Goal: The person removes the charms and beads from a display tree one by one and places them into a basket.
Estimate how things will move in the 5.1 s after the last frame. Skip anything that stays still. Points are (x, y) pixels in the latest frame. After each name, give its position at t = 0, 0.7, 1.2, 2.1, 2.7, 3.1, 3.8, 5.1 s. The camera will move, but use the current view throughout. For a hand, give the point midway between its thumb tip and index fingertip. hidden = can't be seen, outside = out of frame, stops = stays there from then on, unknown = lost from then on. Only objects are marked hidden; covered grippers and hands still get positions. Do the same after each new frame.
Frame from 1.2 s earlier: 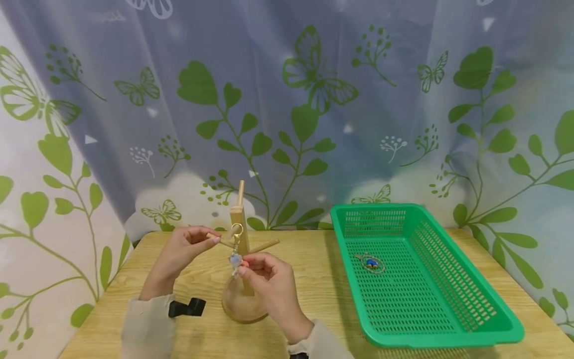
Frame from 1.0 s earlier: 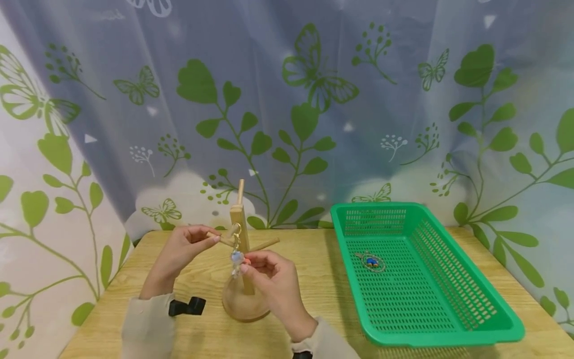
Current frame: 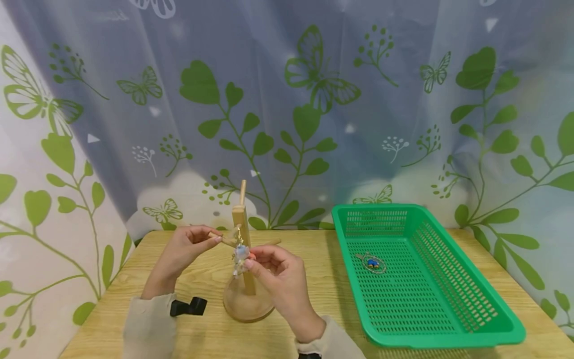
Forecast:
pig figure keychain with gold ring: (242, 252) (241, 251) (241, 249) (263, 252) (303, 250) (335, 247) (371, 244) (381, 232)
left hand: (226, 235) (226, 235) (225, 235) (226, 235) (226, 235) (225, 234) (224, 233) (232, 201)
right hand: (248, 253) (248, 251) (248, 250) (269, 252) (305, 249) (335, 244) (367, 244) (376, 230)

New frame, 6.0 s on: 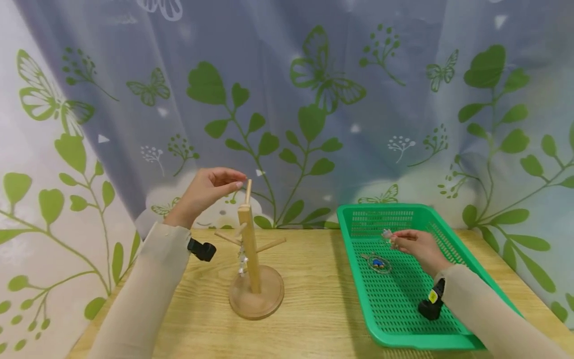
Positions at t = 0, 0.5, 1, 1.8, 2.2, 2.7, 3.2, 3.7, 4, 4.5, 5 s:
pig figure keychain with gold ring: (387, 236) (385, 242) (383, 258) stops
wooden display tree: (252, 261) (252, 262) (252, 261) (245, 258) (240, 257) (236, 256) (232, 257) (239, 252) (245, 250) (255, 251) (257, 255)
left hand: (247, 182) (257, 182) (256, 182) (238, 183) (228, 183) (218, 185) (210, 187) (210, 190) (213, 192) (222, 199) (228, 206)
right hand: (385, 233) (385, 240) (384, 242) (386, 229) (376, 228) (360, 230) (342, 239) (319, 259) (305, 271) (281, 293) (277, 285)

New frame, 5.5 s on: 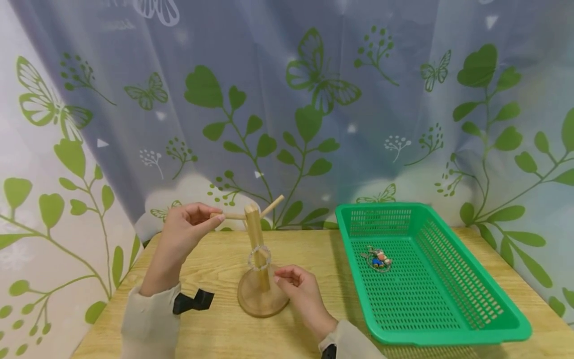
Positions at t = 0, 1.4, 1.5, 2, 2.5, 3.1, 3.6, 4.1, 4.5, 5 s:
right hand: (275, 270) (267, 255) (267, 256) (267, 255) (270, 253) (271, 251) (271, 249) (271, 247) stops

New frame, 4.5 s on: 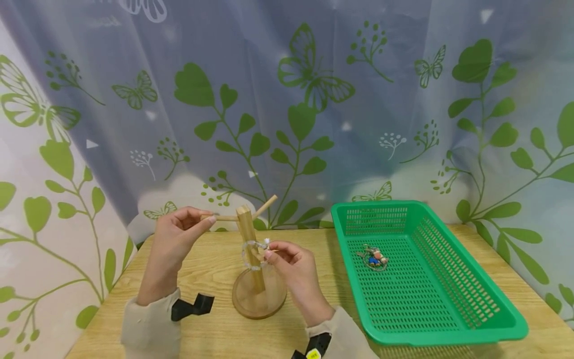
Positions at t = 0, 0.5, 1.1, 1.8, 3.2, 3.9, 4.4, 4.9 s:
clear bead bracelet: (256, 255) (257, 255) (258, 254) (289, 252) (361, 233) (383, 223) (386, 227) (385, 233)
right hand: (267, 247) (268, 246) (272, 245) (302, 242) (365, 224) (382, 215) (383, 215) (381, 222)

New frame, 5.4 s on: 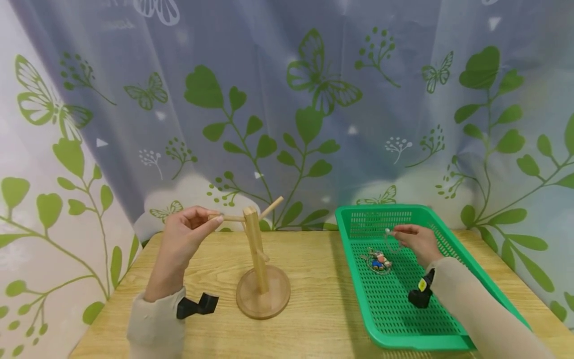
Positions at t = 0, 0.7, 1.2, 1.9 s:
clear bead bracelet: (391, 242) (392, 261) stops

